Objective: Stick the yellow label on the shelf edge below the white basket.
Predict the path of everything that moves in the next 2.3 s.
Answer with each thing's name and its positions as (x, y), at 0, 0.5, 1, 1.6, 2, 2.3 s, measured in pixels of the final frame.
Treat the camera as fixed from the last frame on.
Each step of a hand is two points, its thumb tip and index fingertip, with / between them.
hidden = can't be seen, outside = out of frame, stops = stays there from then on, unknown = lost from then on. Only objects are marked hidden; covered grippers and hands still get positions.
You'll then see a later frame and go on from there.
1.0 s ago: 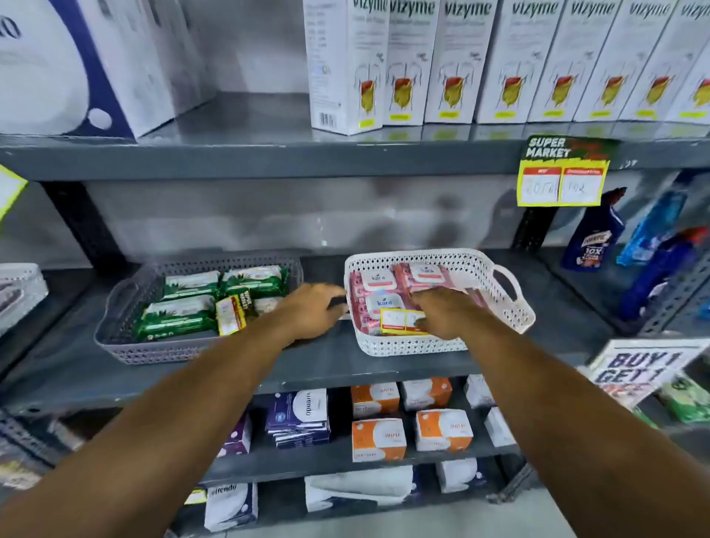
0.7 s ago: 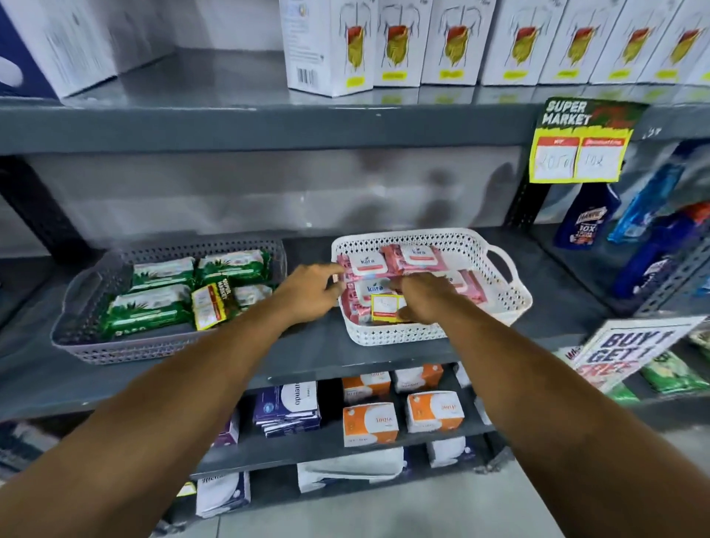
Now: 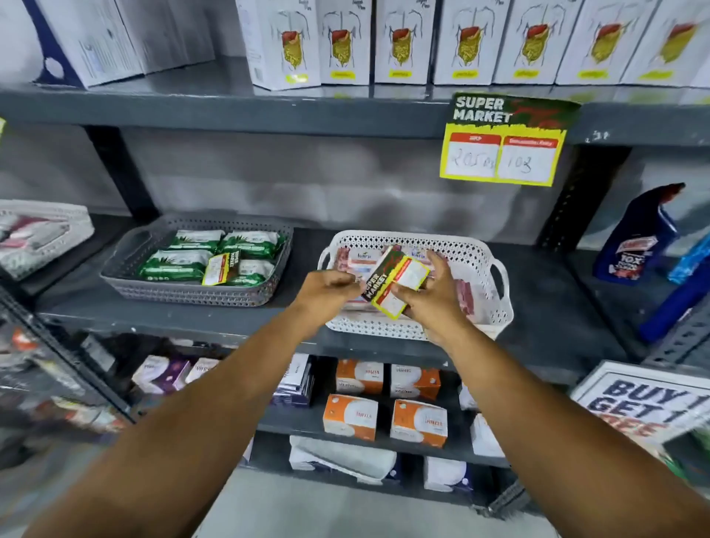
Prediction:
yellow supermarket price label: (396, 282) (397, 288) (401, 325) (392, 371) (397, 370) (391, 370)
left hand: (364, 286)/(364, 288) (370, 277)/(376, 270) (376, 310)/(383, 304) (382, 361)/(377, 365) (372, 356)/(367, 356) (366, 345)/(363, 336)
right hand: (392, 292)/(418, 254) (419, 284)/(419, 272) (415, 326)/(422, 298) (402, 365)/(404, 368) (408, 352)/(420, 353) (397, 353)/(419, 353)

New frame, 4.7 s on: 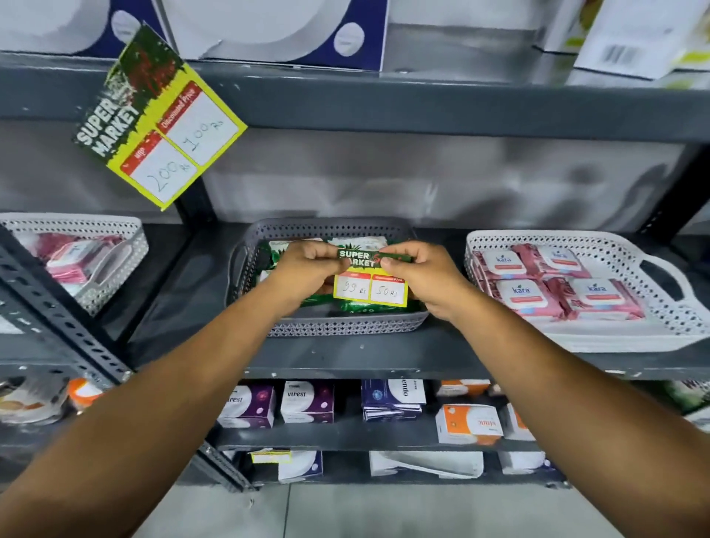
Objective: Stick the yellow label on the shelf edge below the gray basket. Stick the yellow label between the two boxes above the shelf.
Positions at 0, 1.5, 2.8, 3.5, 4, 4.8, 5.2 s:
yellow price label marked 99/50: (372, 277) (308, 407) (309, 397) (313, 402) stops
yellow price label marked 200/100: (161, 118) (161, 118) (161, 118) (161, 118) (161, 118) (155, 139) (139, 143)
left hand: (347, 265)/(347, 263) (294, 389)/(289, 392) (309, 373)/(296, 367) (268, 350)/(246, 296) (85, 173)/(86, 175) (79, 148)/(89, 132) (61, 129)/(35, 130)
right hand: (379, 265)/(378, 253) (326, 390)/(332, 383) (319, 380)/(328, 365) (405, 378)/(405, 334) (298, 225)/(294, 189) (199, 103)/(165, 71) (130, 102)/(162, 96)

